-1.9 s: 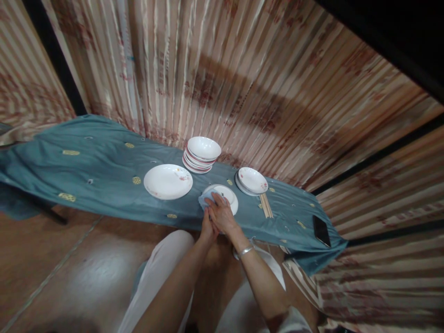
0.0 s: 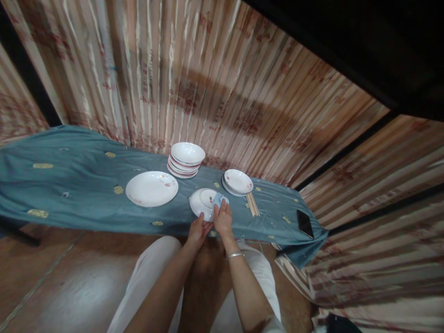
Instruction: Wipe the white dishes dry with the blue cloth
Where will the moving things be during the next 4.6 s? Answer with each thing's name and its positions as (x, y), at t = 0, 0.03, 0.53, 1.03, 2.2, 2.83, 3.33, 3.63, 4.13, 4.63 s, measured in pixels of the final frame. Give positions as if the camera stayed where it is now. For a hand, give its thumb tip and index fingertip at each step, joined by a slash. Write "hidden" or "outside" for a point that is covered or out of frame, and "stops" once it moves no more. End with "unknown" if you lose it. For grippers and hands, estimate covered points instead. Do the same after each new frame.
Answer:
light blue cloth: (219, 200) (220, 201) (218, 211) (212, 218) (220, 200) (230, 189) (230, 197) (230, 202) (224, 200) (212, 191)
white floral plate: (207, 203) (206, 203) (207, 204) hidden (208, 199) (215, 197) (213, 204) stops
right hand: (217, 206)/(223, 200) (216, 207)/(223, 201) (213, 222)/(219, 211) (211, 232)/(212, 218) (226, 211)/(222, 196) (234, 193)/(233, 193) unknown

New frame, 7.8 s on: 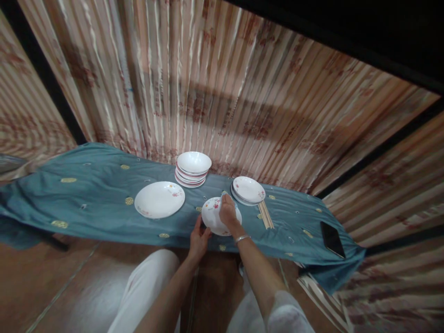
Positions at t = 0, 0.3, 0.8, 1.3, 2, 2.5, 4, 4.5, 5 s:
light blue cloth: (224, 194) (214, 196) (204, 204) (205, 218) (227, 229) (243, 235) (259, 212) (251, 212) (246, 212)
white floral plate: (221, 216) (221, 217) (221, 215) (221, 215) (222, 215) (222, 216) (250, 188) (249, 187) hidden
left hand: (211, 225)/(202, 214) (211, 226)/(203, 213) (210, 226)/(201, 215) (209, 226)/(201, 213) (209, 224)/(196, 211) (210, 225)/(201, 213) (237, 187)/(235, 183) (238, 190)/(237, 183) unknown
right hand: (223, 206)/(222, 195) (214, 205)/(212, 194) (204, 211)/(200, 201) (210, 223)/(201, 223) (233, 229)/(224, 225) (248, 224)/(243, 226) (268, 203)/(260, 198) (260, 204)/(257, 198) (254, 205)/(253, 198)

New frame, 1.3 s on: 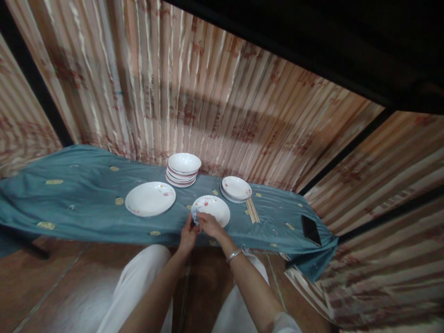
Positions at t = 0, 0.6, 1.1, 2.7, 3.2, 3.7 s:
light blue cloth: (196, 216) (217, 225) (232, 230) (246, 208) (239, 208) (234, 209)
white floral plate: (211, 212) (211, 213) (212, 212) (238, 186) (237, 186) hidden
left hand: (200, 223)/(192, 212) (200, 221)/(187, 210) (200, 222)/(192, 212) (226, 186)/(224, 182) (227, 189)/(226, 182) unknown
right hand: (201, 220)/(192, 220) (222, 225)/(214, 222) (236, 219)/(232, 222) (253, 199)/(246, 195) (246, 201)/(245, 196) (241, 202)/(240, 196)

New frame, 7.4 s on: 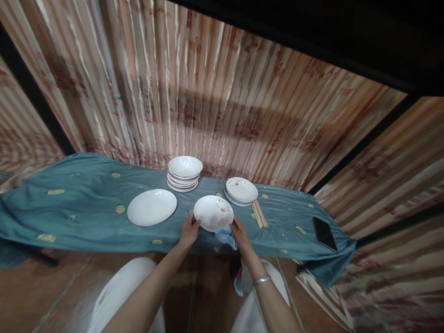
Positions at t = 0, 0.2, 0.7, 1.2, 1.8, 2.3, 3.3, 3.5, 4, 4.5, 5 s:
light blue cloth: (226, 237) (230, 239) (219, 226) (213, 222) (216, 209) (209, 200) (197, 209) (199, 217) (208, 226) (225, 219) (226, 208)
right hand: (229, 223)/(229, 214) (232, 221)/(235, 211) (223, 205)/(223, 198) (216, 226)/(212, 229) (224, 210)/(222, 208) (212, 205)/(212, 199) (201, 216)/(193, 214) (203, 220)/(196, 222) (214, 228)/(209, 233) (229, 221)/(226, 226) (231, 210)/(226, 210)

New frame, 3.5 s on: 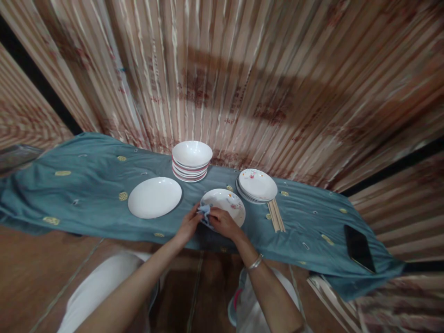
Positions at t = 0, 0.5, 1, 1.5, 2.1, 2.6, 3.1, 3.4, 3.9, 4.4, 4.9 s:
light blue cloth: (205, 213) (214, 224) (234, 217) (236, 203) (228, 194) (220, 190) (213, 192) (206, 197) (204, 210) (215, 221) (230, 214)
right hand: (209, 217)/(201, 219) (221, 227)/(214, 232) (239, 220)/(234, 225) (242, 207)/(236, 205) (232, 200)/(229, 194) (222, 200)/(221, 189) (209, 206)/(207, 194) (205, 211)/(200, 199) (207, 219)/(199, 216) (216, 227)/(215, 233) (232, 220)/(230, 222)

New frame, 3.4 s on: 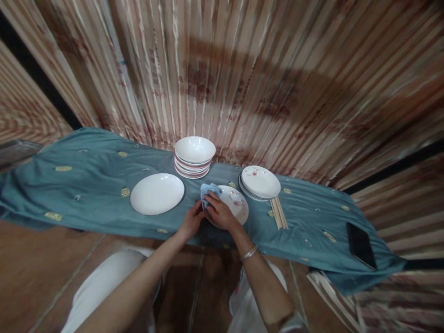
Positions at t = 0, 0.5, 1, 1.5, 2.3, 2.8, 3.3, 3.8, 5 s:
light blue cloth: (208, 193) (207, 207) (218, 217) (232, 211) (228, 196) (218, 199) (216, 210) (227, 215) (228, 198)
right hand: (208, 208)/(202, 196) (209, 216)/(201, 213) (219, 223)/(218, 229) (235, 216)/(233, 218) (227, 204)/(222, 198) (219, 207)/(211, 201) (221, 220)/(210, 219) (228, 221)/(223, 225) (228, 205)/(222, 201)

